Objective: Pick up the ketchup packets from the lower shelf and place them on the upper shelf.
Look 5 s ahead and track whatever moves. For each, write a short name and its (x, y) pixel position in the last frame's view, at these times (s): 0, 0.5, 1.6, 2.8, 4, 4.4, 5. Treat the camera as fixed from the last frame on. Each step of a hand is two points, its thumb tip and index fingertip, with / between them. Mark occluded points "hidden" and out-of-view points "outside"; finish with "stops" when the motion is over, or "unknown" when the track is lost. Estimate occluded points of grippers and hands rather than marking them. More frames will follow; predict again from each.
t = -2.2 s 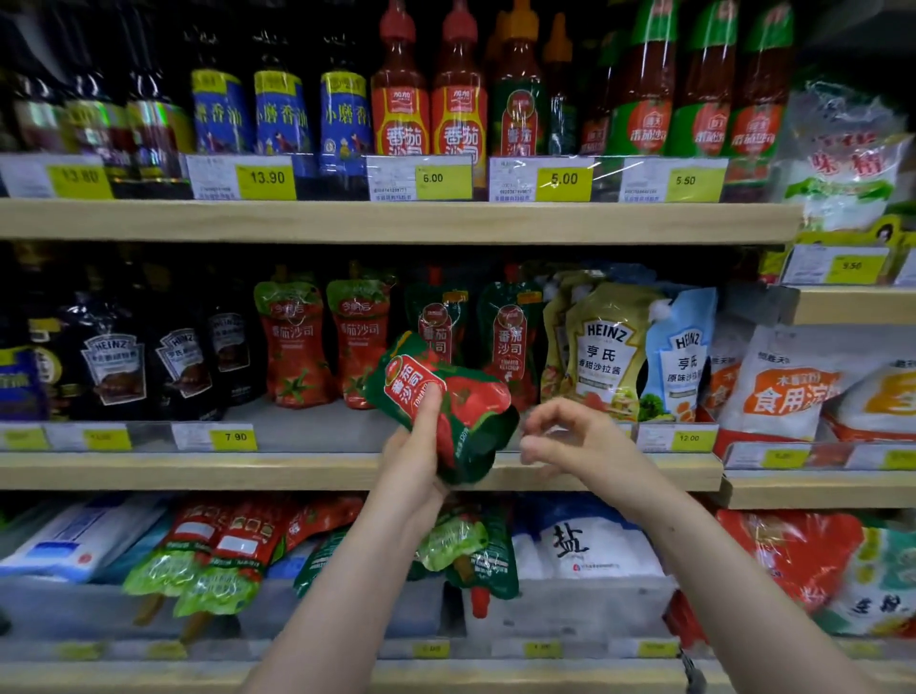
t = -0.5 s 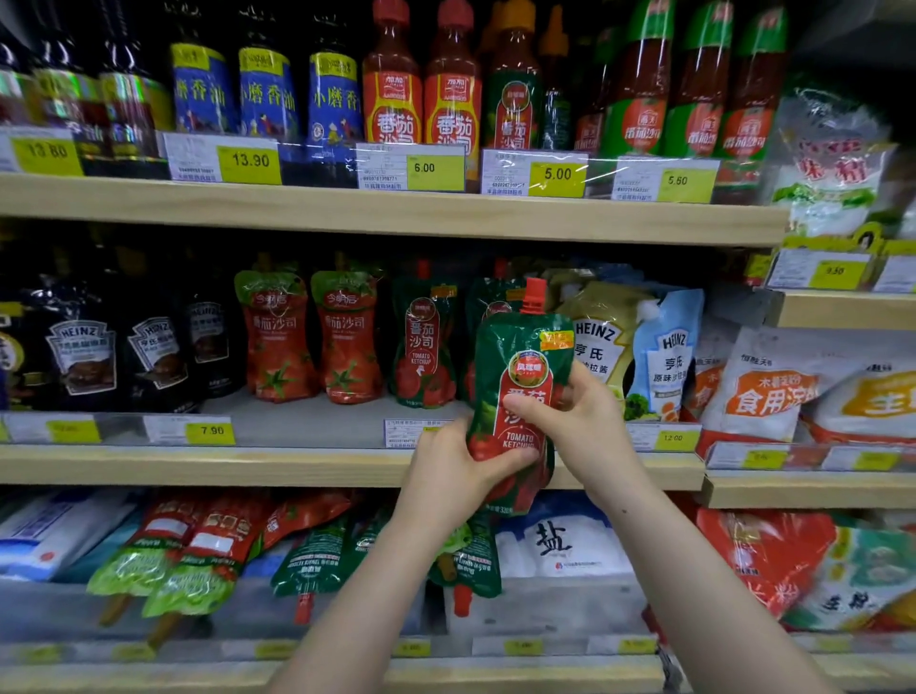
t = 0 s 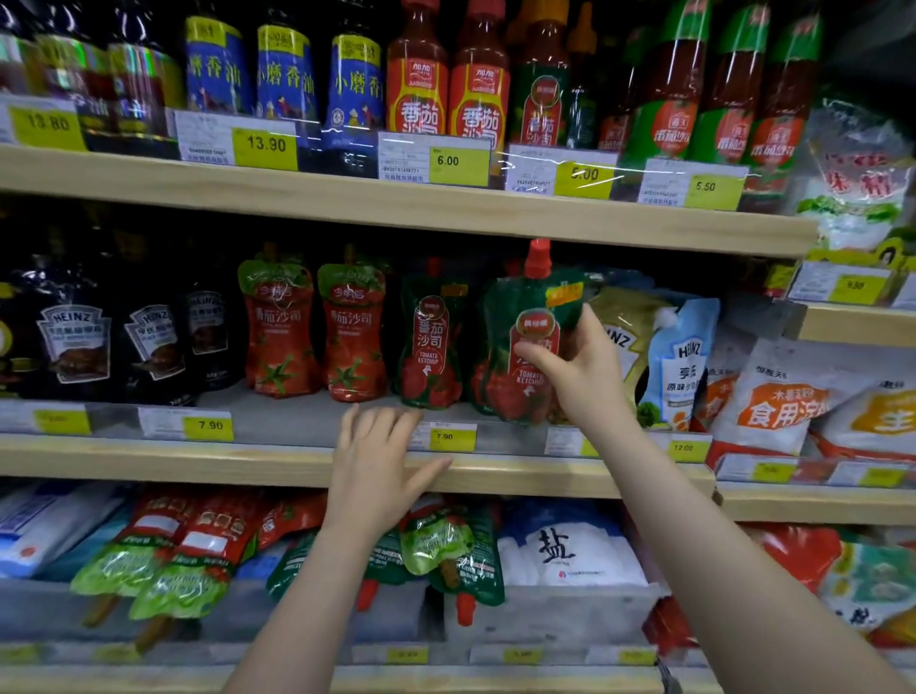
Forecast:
dark green ketchup pouch: (527, 348) (510, 356) (506, 345) (505, 341) (509, 333) stops
dark green ketchup pouch: (477, 561) (477, 561) (477, 561) (477, 561) (477, 561) (483, 531) (489, 518)
left hand: (447, 450)/(416, 420) (444, 452)/(414, 416) (442, 449)/(413, 416) (442, 447)/(415, 415) (445, 642)/(469, 576) (459, 572)/(463, 542) (474, 424)/(472, 443)
right hand: (517, 338)/(539, 304) (500, 348)/(528, 331) (502, 376)/(530, 353) (517, 387)/(486, 367) (545, 464)/(540, 413) (557, 464)/(539, 414) (498, 516)/(488, 490)

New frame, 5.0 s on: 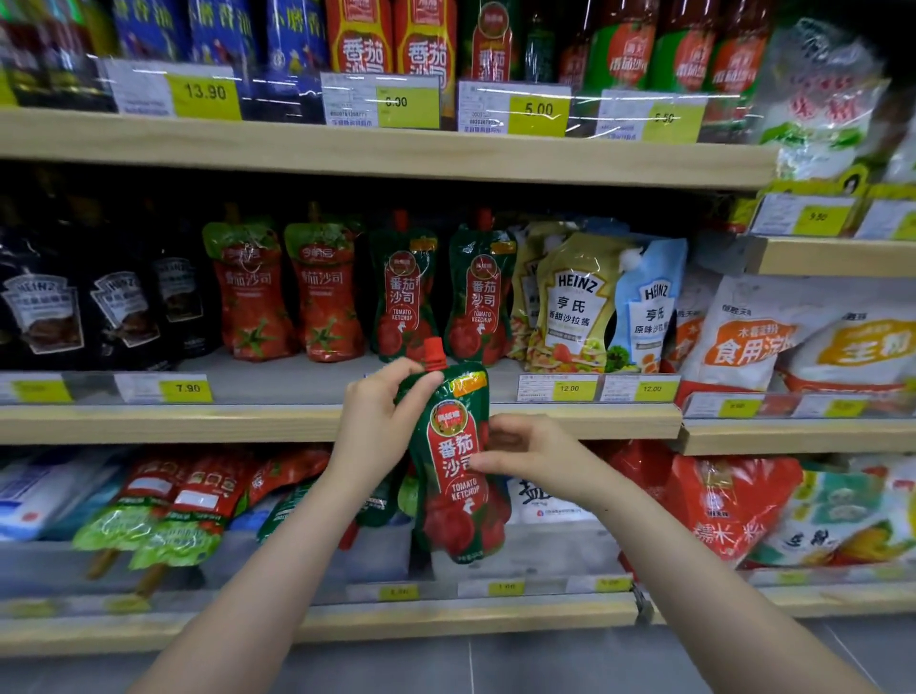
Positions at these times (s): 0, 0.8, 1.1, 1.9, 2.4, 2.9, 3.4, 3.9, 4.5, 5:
dark green ketchup pouch: (458, 458) (489, 410) (482, 391) (400, 305) (399, 303) (393, 307) (407, 303) (396, 288) stops
left hand: (439, 371)/(437, 389) (491, 483)/(486, 443) (482, 461)/(473, 421) (318, 388)/(279, 388) (315, 398)/(289, 376) (299, 398)/(292, 374) stops
right hand: (466, 455)/(456, 433) (497, 363)/(485, 384) (463, 410)/(470, 391) (386, 320)/(406, 307) (384, 325)/(421, 315) (368, 349)/(432, 326) (386, 343)/(441, 316) (387, 331)/(412, 312) (405, 336)/(388, 326) (432, 402)/(431, 370)

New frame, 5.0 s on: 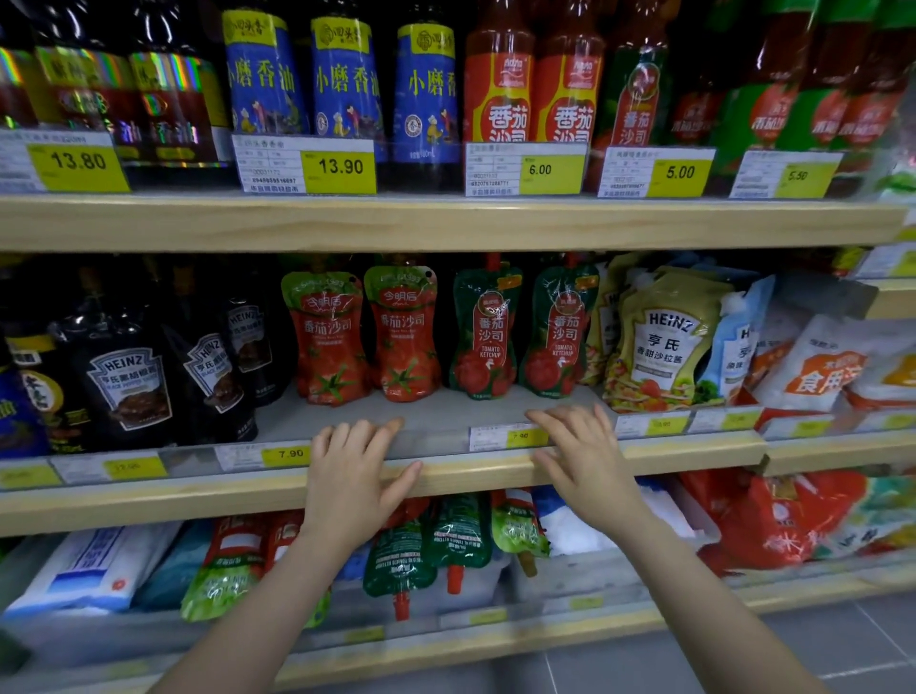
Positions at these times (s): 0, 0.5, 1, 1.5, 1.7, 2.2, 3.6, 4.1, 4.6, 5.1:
red ketchup pouch with light green top: (518, 522) (518, 522) (520, 521) (523, 551) (515, 563) (461, 521) (489, 443) (385, 364) (392, 354) (394, 333)
left hand: (415, 457)/(393, 423) (513, 594)/(532, 536) (506, 588)/(520, 559) (527, 471)/(512, 475) (529, 462)/(521, 472) (482, 555)/(463, 516) (496, 518)/(467, 436) (327, 463)/(304, 427) stops
right hand: (536, 449)/(529, 415) (541, 442)/(532, 406) (541, 442)/(529, 408) (563, 488)/(549, 450) (537, 498)/(522, 498) (475, 435)/(474, 437) (480, 457)/(493, 416) (386, 375)/(402, 338) (387, 388)/(434, 355) (400, 371)/(439, 345)

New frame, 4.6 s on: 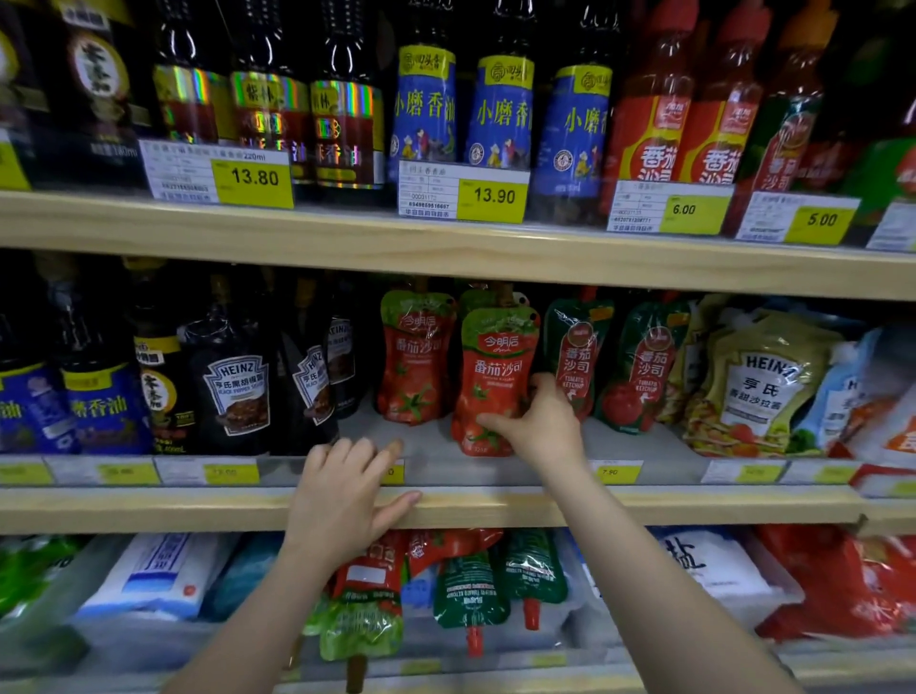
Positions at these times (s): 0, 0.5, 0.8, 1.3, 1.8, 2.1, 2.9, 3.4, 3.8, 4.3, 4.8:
red ketchup pouch with light green top: (494, 379) (489, 357) (488, 357) (490, 357) (518, 351) stops
red ketchup pouch with light green top: (366, 592) (366, 592) (366, 592) (366, 592) (366, 592) (366, 592) (380, 573) (396, 477) (469, 476) (477, 406) (428, 387)
left hand: (414, 482)/(388, 443) (417, 484)/(389, 446) (416, 481)/(389, 445) (415, 481)/(388, 446) (424, 540)/(413, 491) (422, 630)/(422, 581) (373, 565)/(378, 542) (400, 368)/(386, 349) (493, 326)/(482, 345) (497, 462)/(457, 396) (423, 410)/(403, 383)
right hand: (477, 413)/(521, 382) (483, 395)/(522, 372) (493, 406)/(503, 384) (498, 409)/(476, 395) (560, 487)/(551, 451) (559, 495)/(555, 456) (564, 500)/(554, 456) (564, 499)/(554, 455) (469, 531)/(469, 470) (495, 463)/(492, 421) (437, 429)/(436, 409)

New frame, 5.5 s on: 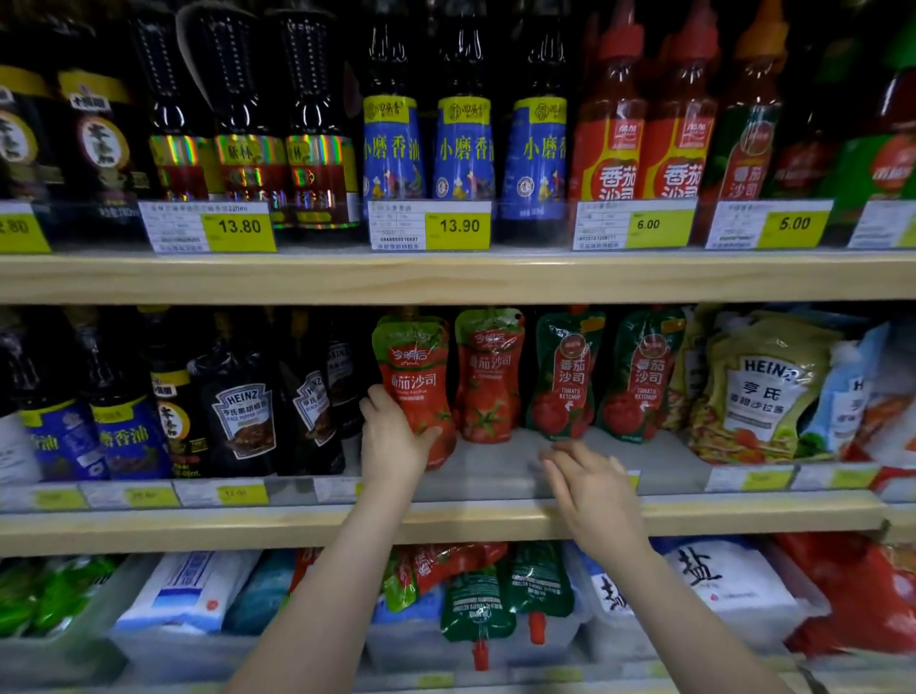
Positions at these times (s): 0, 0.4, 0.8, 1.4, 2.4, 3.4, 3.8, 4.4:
dark green ketchup pouch: (537, 581) (537, 581) (537, 581) (537, 581) (566, 560) (596, 562) (629, 515) (686, 402)
left hand: (439, 427)/(385, 393) (432, 407)/(374, 370) (435, 407)/(373, 372) (475, 529)/(463, 468) (489, 537)/(461, 481) (606, 667)/(584, 606) (638, 608)/(601, 547) (497, 490)/(469, 466)
right hand: (549, 462)/(545, 461) (551, 461)/(542, 466) (548, 460)/(538, 464) (576, 575)/(566, 530) (588, 576)/(578, 556) (616, 475)/(618, 466) (582, 550)/(630, 514) (643, 432)/(695, 397)

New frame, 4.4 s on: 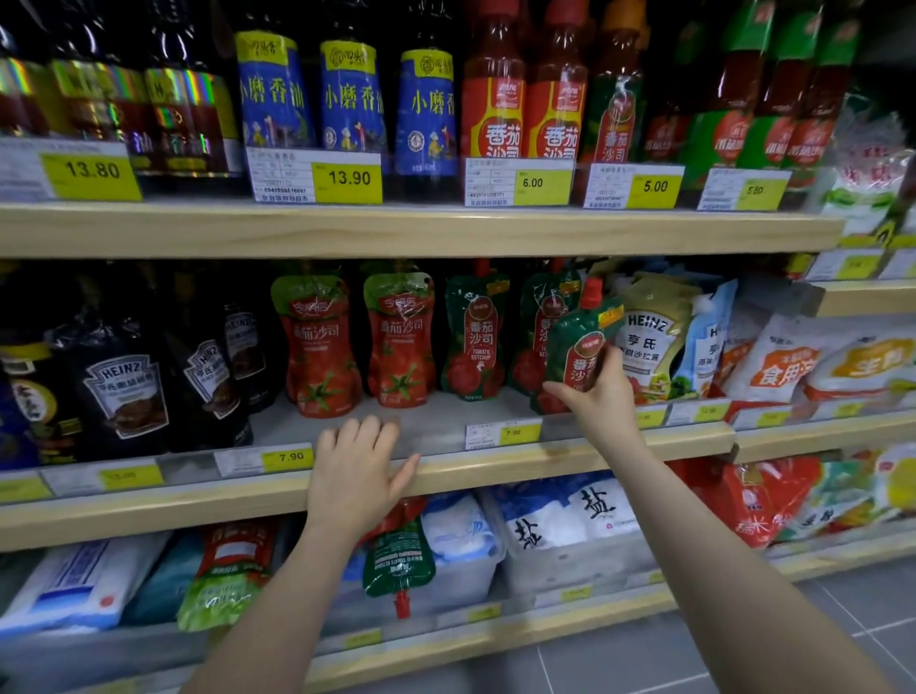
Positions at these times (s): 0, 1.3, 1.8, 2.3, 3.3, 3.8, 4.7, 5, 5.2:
dark green ketchup pouch: (398, 558) (398, 558) (397, 533) (481, 394) (475, 393) (483, 370) (488, 355) stops
left hand: (410, 448)/(383, 430) (394, 631)/(415, 574) (401, 496)/(385, 499) (474, 319)/(451, 311) (459, 430)/(443, 386) (475, 389)/(459, 391) (483, 378)/(467, 366) (394, 448)/(382, 419) (315, 486)/(314, 436)
right hand: (541, 383)/(586, 350) (519, 474)/(515, 416) (532, 474)/(514, 416) (606, 453)/(607, 397) (474, 393)/(474, 380) (608, 403)/(613, 384) (610, 428)/(608, 399) (522, 482)/(511, 444) (413, 550)/(397, 515)

